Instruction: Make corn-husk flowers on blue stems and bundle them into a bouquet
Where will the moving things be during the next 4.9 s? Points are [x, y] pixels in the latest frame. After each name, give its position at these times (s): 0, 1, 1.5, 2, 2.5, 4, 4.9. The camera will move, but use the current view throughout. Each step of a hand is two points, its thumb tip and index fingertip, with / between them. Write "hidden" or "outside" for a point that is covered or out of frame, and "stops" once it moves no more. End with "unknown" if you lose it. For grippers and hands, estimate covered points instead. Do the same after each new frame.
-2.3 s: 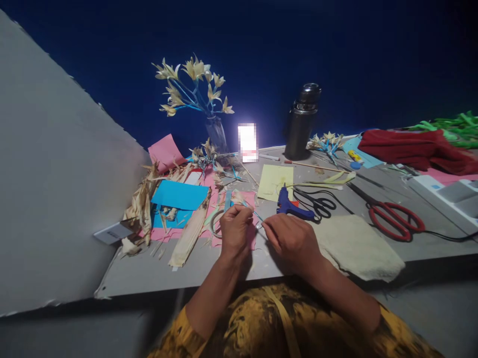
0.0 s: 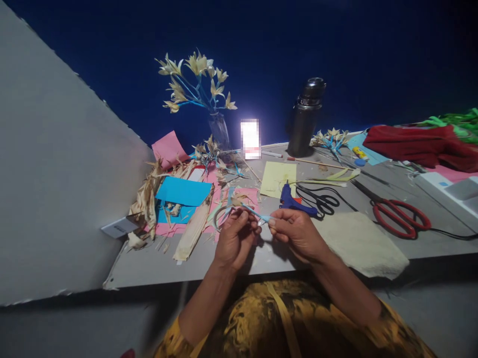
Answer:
single corn-husk flower on a blue stem: [252, 211] [250, 218] [251, 212] [244, 217] [249, 212] [256, 177] [257, 178]
blue hot glue gun: [293, 202] [293, 202] [293, 202] [293, 202] [293, 202] [288, 197] [316, 203]
left hand: [250, 213]/[250, 212] [250, 208]/[239, 215] [260, 222]/[258, 218] [257, 221]/[249, 225] [265, 227]/[257, 227] [266, 184]/[259, 188] [270, 187]/[262, 192]
right hand: [267, 222]/[270, 226] [264, 229]/[264, 233] [265, 228]/[264, 235] [263, 232]/[260, 237] [265, 225]/[264, 233] [296, 206]/[294, 199] [323, 217]/[303, 221]

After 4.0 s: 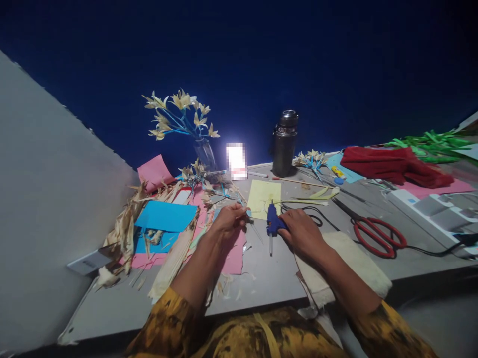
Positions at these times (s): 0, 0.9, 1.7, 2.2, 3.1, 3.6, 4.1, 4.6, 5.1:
single corn-husk flower on a blue stem: [241, 200] [239, 204] [241, 205] [240, 205] [232, 208] [221, 209] [211, 212] [224, 214] [220, 212]
blue hot glue gun: [273, 220] [294, 229] [293, 231] [292, 232] [266, 227] [261, 221] [265, 229] stops
left hand: [251, 207]/[245, 211] [251, 214]/[245, 218] [252, 218]/[250, 218] [252, 216]/[251, 217] [245, 217]/[245, 218] [235, 217]/[232, 220] [224, 219]/[223, 221] [239, 226]/[233, 232] [238, 224]/[231, 231]
right hand: [282, 228]/[280, 221] [301, 245]/[285, 247] [299, 247]/[283, 244] [298, 247]/[284, 246] [270, 226]/[268, 230] [261, 221]/[263, 238] [266, 220]/[265, 225] [245, 232]/[245, 236] [247, 232]/[243, 237]

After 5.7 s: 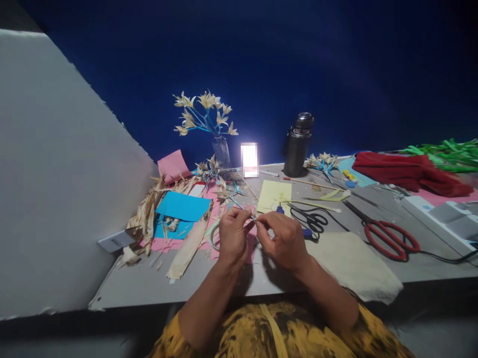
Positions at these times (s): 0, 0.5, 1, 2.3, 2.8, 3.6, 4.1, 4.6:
single corn-husk flower on a blue stem: [237, 203] [241, 204] [239, 207] [243, 209] [246, 211] [244, 211] [246, 201] [256, 193]
blue hot glue gun: [294, 223] [294, 223] [294, 223] [294, 223] [294, 223] [294, 223] [281, 221] [314, 215]
left hand: [254, 208]/[245, 219] [260, 208]/[259, 213] [254, 213]/[250, 218] [263, 218]/[262, 217] [263, 218]/[258, 220] [259, 223]/[255, 231] [260, 211]/[252, 218] [267, 206]/[261, 210]
right hand: [261, 222]/[257, 228] [263, 207]/[254, 229] [261, 220]/[258, 231] [263, 223]/[260, 233] [267, 225]/[265, 233] [268, 228]/[268, 236] [295, 233]/[288, 223] [314, 227]/[306, 217]

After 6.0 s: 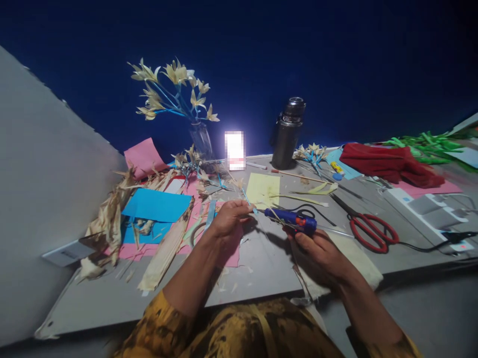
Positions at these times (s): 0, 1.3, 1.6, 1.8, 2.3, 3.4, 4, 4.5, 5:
right hand: [294, 234]/[283, 235] [291, 236]/[286, 236] [288, 238]/[283, 237] [290, 236]/[285, 234] [293, 232]/[287, 229] [259, 212]/[261, 219] [260, 213]/[261, 219] [253, 214]/[253, 217] [258, 212]/[258, 218]

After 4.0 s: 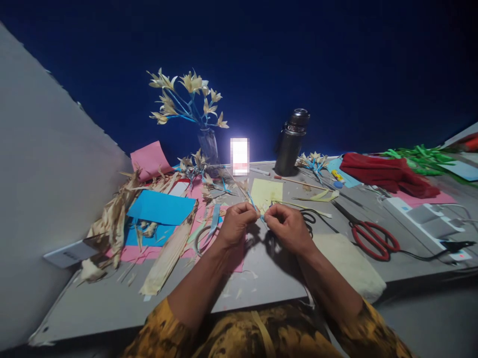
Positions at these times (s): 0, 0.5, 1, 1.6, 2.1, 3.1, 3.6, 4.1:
single corn-husk flower on a blue stem: [251, 200] [246, 198] [252, 201] [246, 202] [259, 199] [215, 234] [219, 224] [248, 197]
left hand: [260, 217]/[255, 219] [256, 212]/[250, 216] [251, 203]/[252, 206] [261, 207]/[251, 218] [244, 216]/[239, 226] [230, 245]/[233, 249] [220, 227]/[232, 231] [211, 285]/[202, 335]
right hand: [267, 217]/[268, 223] [260, 218]/[259, 221] [264, 216]/[264, 222] [263, 222]/[259, 225] [270, 215]/[269, 220] [237, 258]/[239, 268] [243, 259]/[245, 265] [256, 229]/[257, 236]

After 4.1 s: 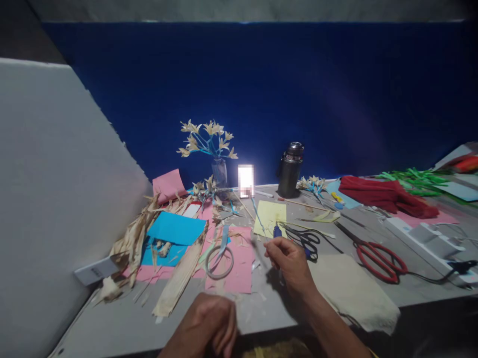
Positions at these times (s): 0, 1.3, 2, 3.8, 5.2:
single corn-husk flower on a blue stem: [258, 215] [243, 246] [264, 234] [245, 219] [263, 223]
branched sprig of corn-husk flowers with blue stems: [231, 210] [231, 210] [231, 210] hidden [241, 219]
left hand: [230, 289]/[221, 339] [240, 251]/[247, 252] [268, 260]/[270, 266] unknown
right hand: [266, 243]/[267, 251] [252, 252]/[248, 252] [266, 255]/[268, 259] [247, 234]/[241, 235] [255, 231]/[255, 237]

